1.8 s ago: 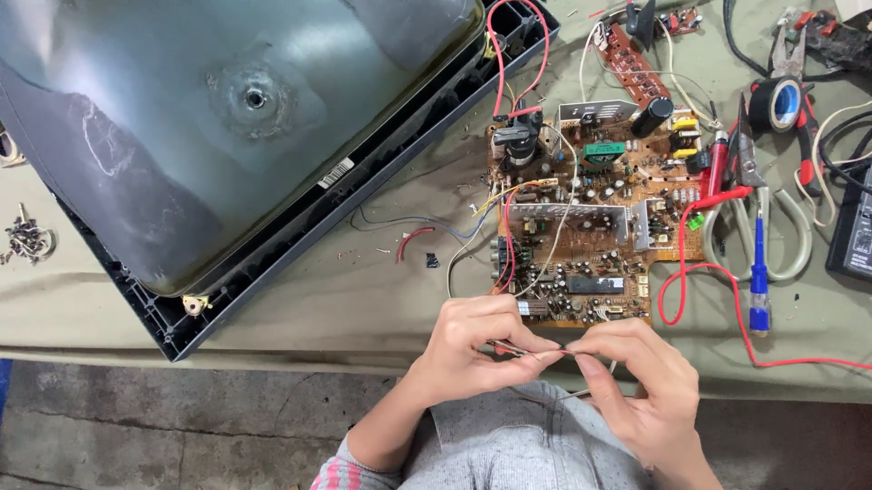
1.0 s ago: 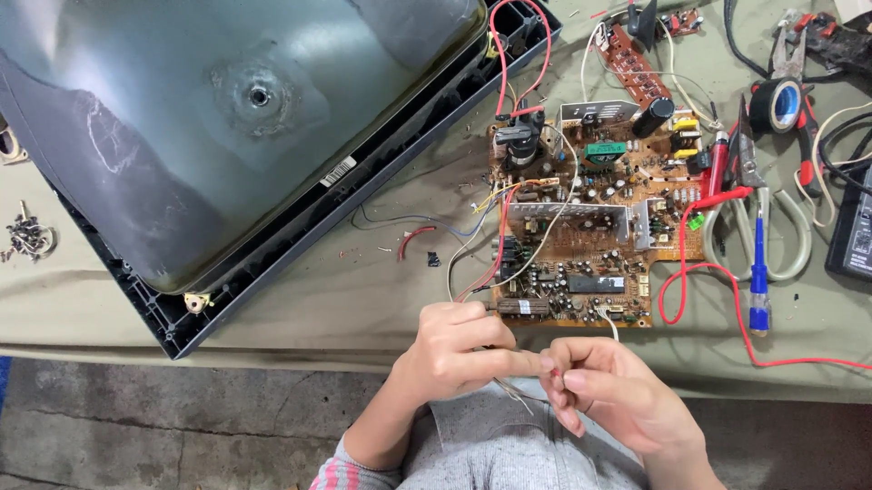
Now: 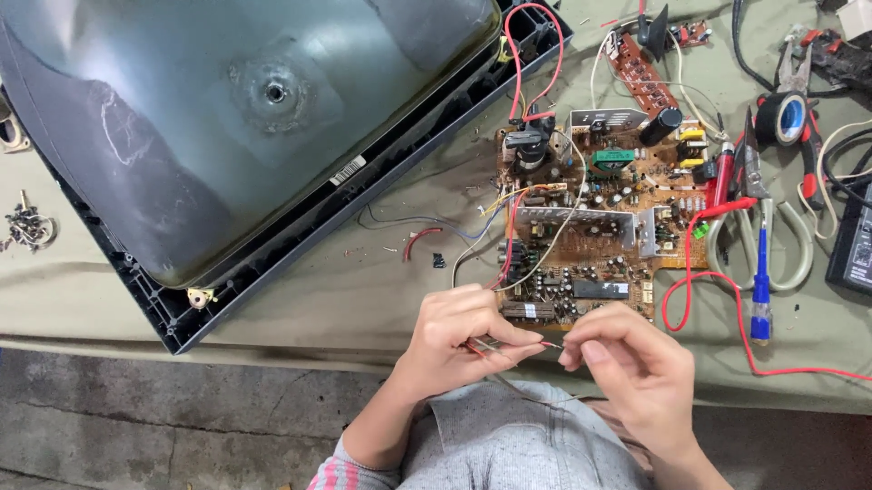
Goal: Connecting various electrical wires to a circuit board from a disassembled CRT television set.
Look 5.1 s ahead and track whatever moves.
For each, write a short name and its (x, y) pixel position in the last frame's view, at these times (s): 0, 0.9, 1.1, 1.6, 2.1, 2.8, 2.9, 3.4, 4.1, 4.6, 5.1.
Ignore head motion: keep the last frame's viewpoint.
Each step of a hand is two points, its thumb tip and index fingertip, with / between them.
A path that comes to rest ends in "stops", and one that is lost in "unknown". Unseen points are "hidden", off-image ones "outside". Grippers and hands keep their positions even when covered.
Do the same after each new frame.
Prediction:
bunch of thin red and white wires: (537, 346) (539, 366) (542, 363) (532, 352) (530, 367) (545, 357) (543, 356) (546, 358) (547, 349) (566, 352) (557, 346)
left hand: (541, 350)/(532, 341) (530, 360)/(552, 356) (542, 358)/(547, 353) (533, 350)/(517, 353) (533, 350)/(545, 348) (552, 360)/(540, 355) (555, 360)/(540, 353) (549, 354)/(549, 347) (560, 349)/(542, 349) (555, 349)/(568, 343) (542, 330)/(554, 338)
right hand: (583, 345)/(573, 344) (566, 366)/(564, 371) (563, 365)/(576, 377) (550, 366)/(553, 356) (567, 369)/(557, 385) (567, 362)/(575, 372) (566, 361)/(564, 357) (577, 358)/(569, 373) (566, 357)/(573, 349) (579, 354)/(580, 358) (569, 350)/(569, 347)

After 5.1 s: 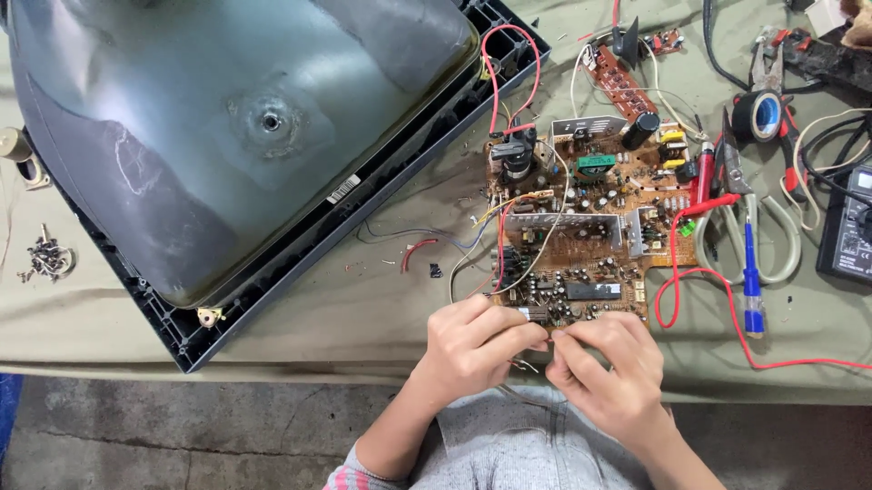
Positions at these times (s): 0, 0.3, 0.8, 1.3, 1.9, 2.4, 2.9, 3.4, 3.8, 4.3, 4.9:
bunch of thin red and white wires: (544, 342) (544, 342) (553, 335) (548, 332) (544, 338) (579, 335) (578, 348) (577, 351) (567, 339) (556, 356) (561, 363)
left hand: (527, 326)/(540, 334) (538, 331)/(535, 334) (548, 331)/(547, 326) (541, 319)/(543, 325) (534, 319)/(536, 328) (564, 329)/(572, 328) (528, 330)/(570, 340) (526, 324)/(566, 343) (511, 314)/(556, 331) (524, 335)/(555, 340) (546, 361)/(565, 348)
right hand: (556, 346)/(557, 343) (559, 343)/(558, 335) (569, 334)/(570, 330) (565, 339)/(563, 330) (562, 344)/(563, 336) (606, 334)/(608, 334) (614, 351)/(598, 353) (596, 345)/(594, 349) (609, 338)/(606, 337) (595, 353)/(569, 359) (582, 366)/(579, 387)

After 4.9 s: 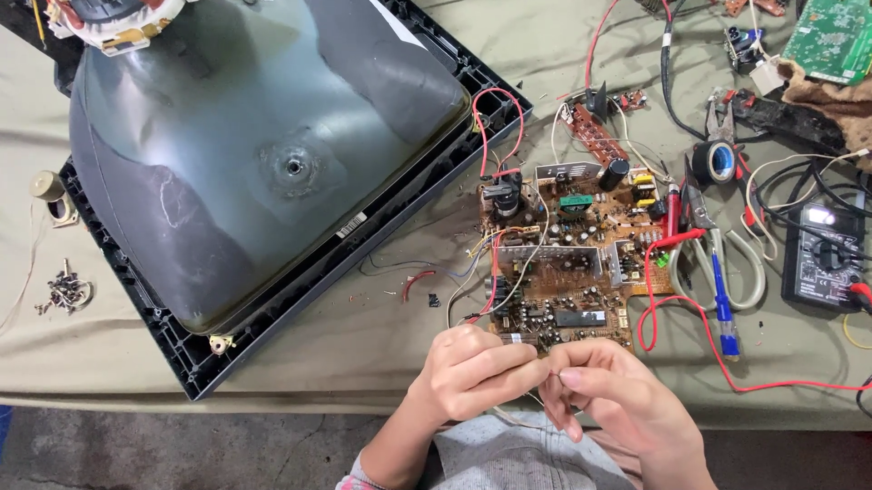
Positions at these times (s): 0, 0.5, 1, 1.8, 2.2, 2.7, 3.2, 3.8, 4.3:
bunch of thin red and white wires: (542, 374) (541, 377) (545, 374) (535, 371) (535, 370) (543, 368) (530, 354) (528, 366) (526, 364)
left hand: (527, 369)/(543, 359) (534, 366)/(543, 368) (510, 350)/(543, 361) (505, 346)/(535, 357) (507, 357)/(538, 360) (508, 343)/(538, 356) (489, 326)/(525, 346) (508, 341)/(527, 352) (511, 354)/(532, 356)
right hand: (561, 378)/(561, 400) (558, 383)/(568, 398) (559, 368)/(558, 375) (560, 378)/(548, 386) (558, 383)/(552, 393) (559, 370)/(564, 383) (547, 366)/(545, 354) (551, 373)/(544, 380) (549, 380)/(542, 386)

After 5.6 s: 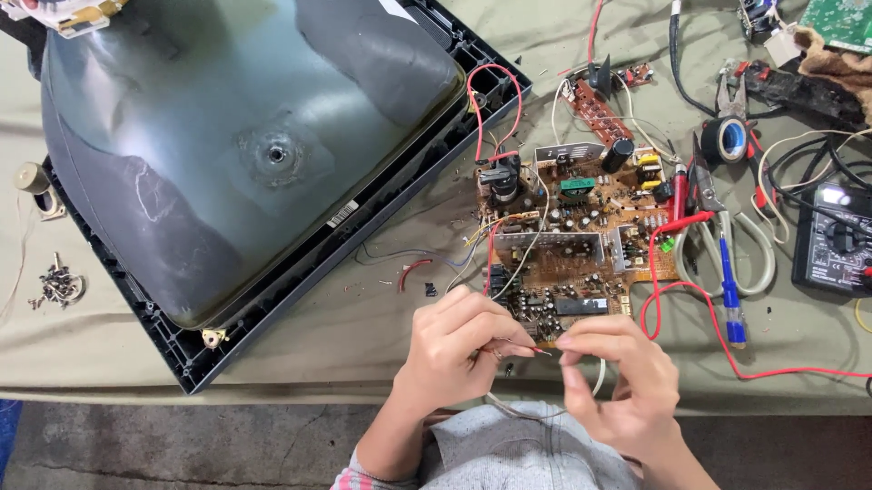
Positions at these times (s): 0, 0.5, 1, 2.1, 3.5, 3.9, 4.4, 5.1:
bunch of thin red and white wires: (537, 351) (536, 359) (538, 364) (539, 362) (554, 356) (563, 349) (552, 360) (556, 362)
left hand: (524, 327)/(523, 338) (513, 321)/(530, 348) (515, 325)/(534, 354) (515, 324)/(532, 352) (543, 338)/(560, 334) (556, 355)/(555, 343) (540, 354)/(538, 355) (531, 346)/(548, 348)
right hand: (572, 361)/(570, 350) (549, 363)/(564, 359) (552, 367)/(563, 364) (552, 366)/(568, 364) (573, 366)/(572, 346) (585, 347)/(581, 344) (567, 371)/(571, 370) (577, 373)/(564, 386)

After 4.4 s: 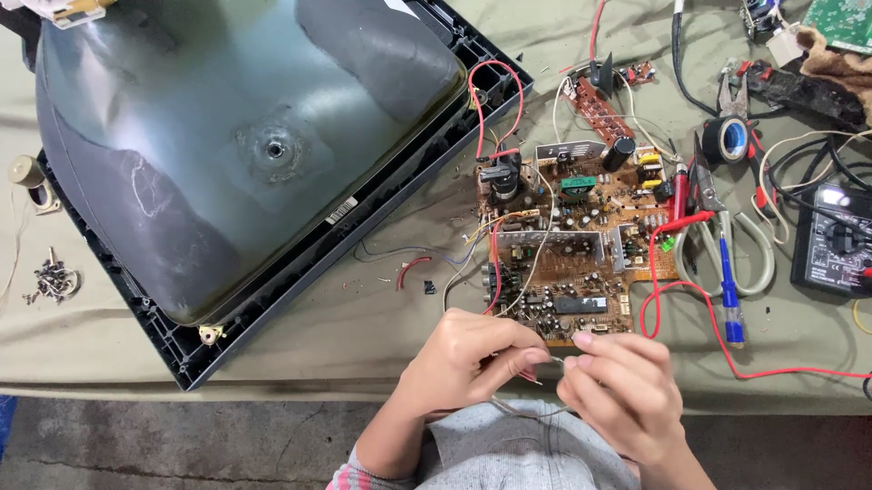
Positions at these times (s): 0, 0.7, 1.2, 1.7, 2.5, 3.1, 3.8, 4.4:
bunch of thin red and white wires: (552, 361) (556, 363) (560, 370) (554, 365) (550, 369) (551, 366) (538, 364) (541, 376)
left hand: (541, 354)/(538, 355) (532, 347)/(549, 348) (537, 352)/(555, 355) (544, 362)/(535, 361) (514, 343)/(542, 357) (530, 344)/(535, 364) (523, 337)/(523, 356) (507, 352)/(531, 364)
right hand: (567, 371)/(571, 371) (577, 374)/(564, 386) (571, 376)/(581, 386) (559, 371)/(568, 369) (575, 374)/(562, 387) (567, 370)/(577, 381) (571, 365)/(556, 368) (555, 384)/(560, 390)

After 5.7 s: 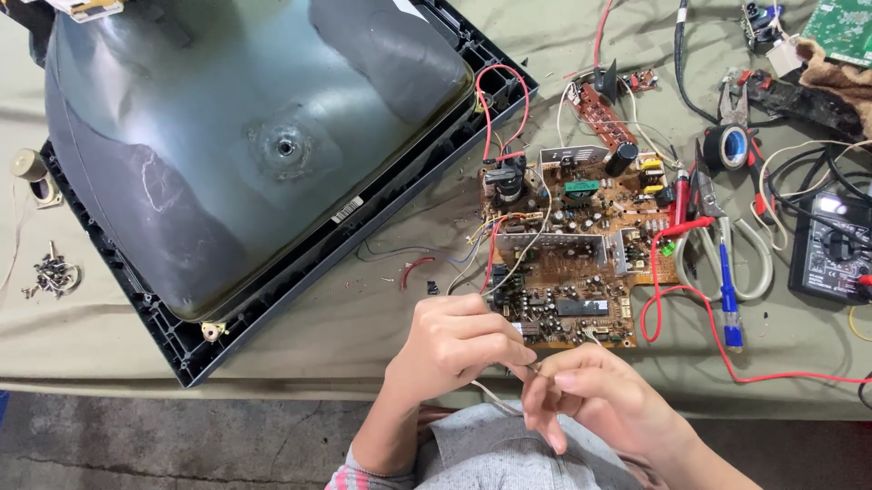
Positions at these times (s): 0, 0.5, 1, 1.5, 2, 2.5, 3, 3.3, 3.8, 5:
bunch of thin red and white wires: (533, 369) (534, 372) (539, 359) (534, 351) (537, 366) (539, 371) (538, 363) (522, 359) (540, 369) (545, 373)
left hand: (510, 333)/(529, 359) (512, 342)/(526, 363) (526, 342)/(520, 358) (514, 330)/(520, 346) (505, 329)/(531, 356) (512, 361)/(530, 374) (529, 353)/(518, 359) (514, 347)/(506, 358) (528, 360)/(528, 369) (535, 365)/(530, 368)
right hand: (557, 382)/(531, 411) (543, 384)/(531, 409) (557, 373)/(553, 349) (555, 361)/(531, 361) (560, 379)/(540, 408) (551, 383)/(543, 412) (546, 382)/(563, 350) (562, 369)/(556, 342) (546, 373)/(562, 363) (555, 376)/(566, 375)

